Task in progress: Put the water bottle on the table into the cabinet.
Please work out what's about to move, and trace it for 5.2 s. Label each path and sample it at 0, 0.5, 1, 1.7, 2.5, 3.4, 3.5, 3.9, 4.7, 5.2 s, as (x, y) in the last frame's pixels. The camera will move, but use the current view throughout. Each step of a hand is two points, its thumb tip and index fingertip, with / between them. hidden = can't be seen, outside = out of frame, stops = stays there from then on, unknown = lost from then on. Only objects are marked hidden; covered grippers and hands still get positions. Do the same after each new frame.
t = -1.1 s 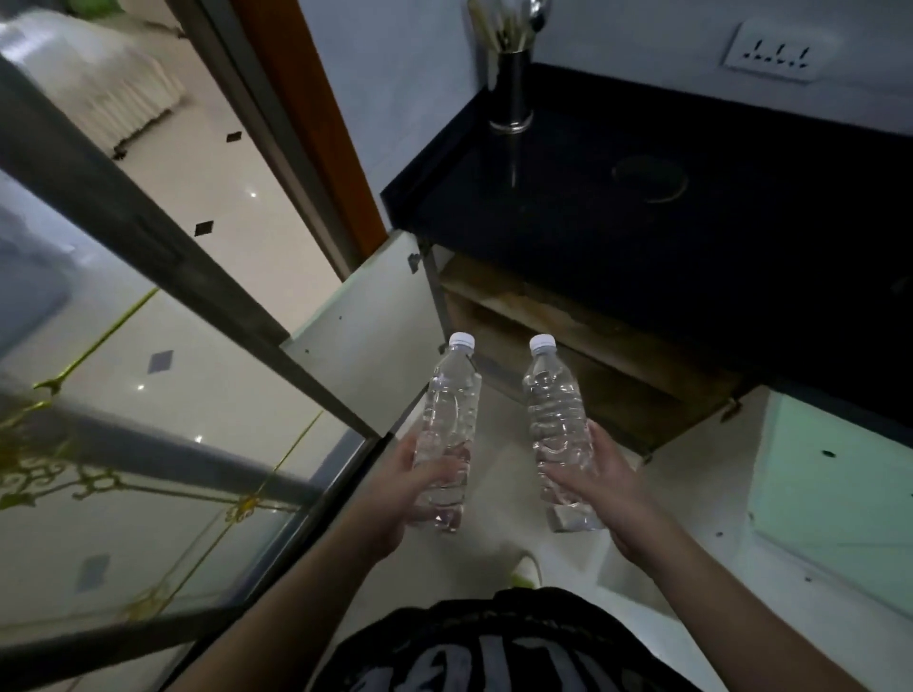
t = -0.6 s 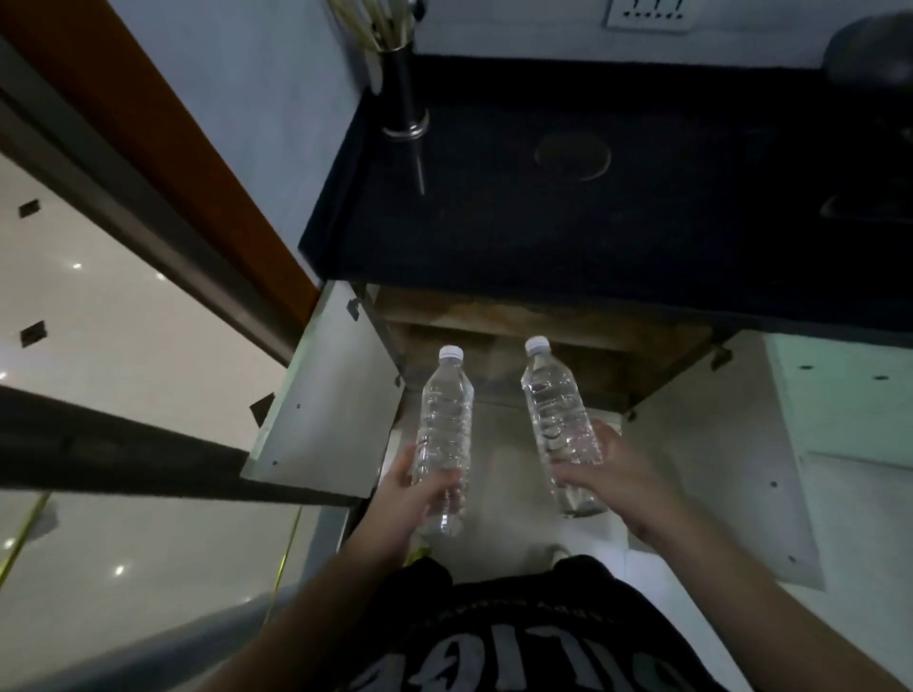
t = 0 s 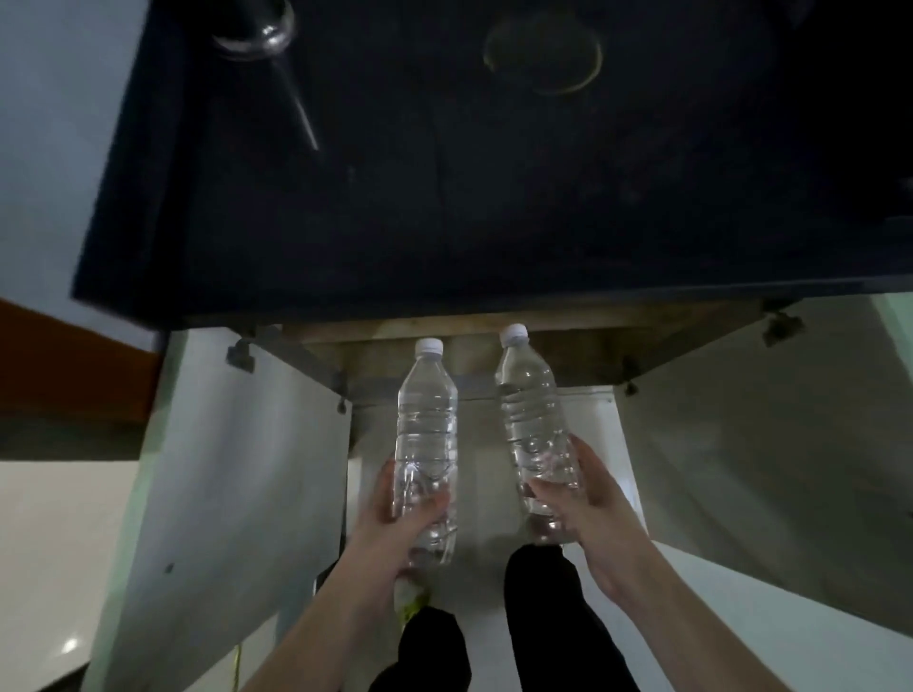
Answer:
clear plastic water bottle: (425, 449) (464, 352) (473, 346) (464, 300) (470, 248) (457, 254) (457, 252) (457, 253) (455, 281) hidden
clear plastic water bottle: (536, 432) (538, 347) (531, 351) (521, 311) (522, 251) (520, 247) (516, 246) (515, 248) (527, 277) hidden
left hand: (452, 495)/(423, 451) (485, 381)/(456, 347) (481, 380)/(474, 336) (477, 336)/(442, 298) (475, 279)/(474, 250) (462, 282)/(446, 257) (461, 284)/(445, 257) (461, 288)/(445, 256) (448, 373)/(444, 344) (418, 524)/(417, 467)
right hand: (527, 483)/(541, 437) (527, 377)/(551, 333) (533, 396)/(541, 339) (503, 347)/(531, 316) (513, 269)/(541, 239) (503, 281)/(512, 244) (499, 280)/(506, 242) (495, 289)/(503, 260) (495, 364)/(499, 341) (534, 504)/(530, 458)

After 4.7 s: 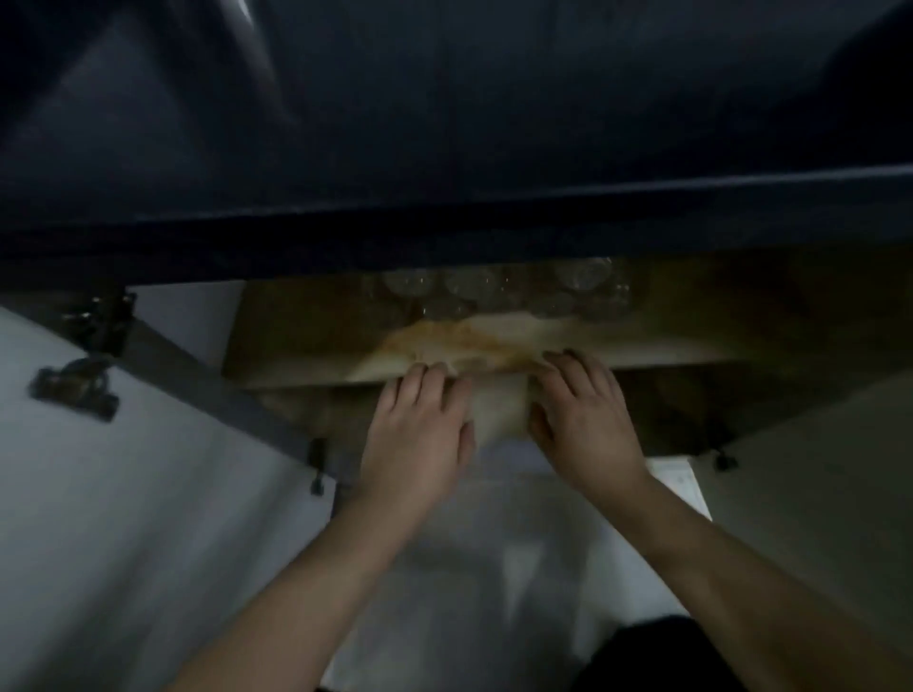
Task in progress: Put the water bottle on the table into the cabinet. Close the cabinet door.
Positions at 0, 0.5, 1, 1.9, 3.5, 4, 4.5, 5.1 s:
pale green cabinet door: (135, 514) (135, 514) (135, 514) (135, 514) (212, 581) (249, 563) (305, 479) (343, 404)
pale green cabinet door: (820, 507) (820, 507) (820, 507) outside (908, 464) (828, 449) (816, 416) (753, 394)
left hand: (462, 425)/(457, 378) outside/(378, 648) unknown
right hand: (537, 410)/(541, 374) outside/(682, 621) unknown

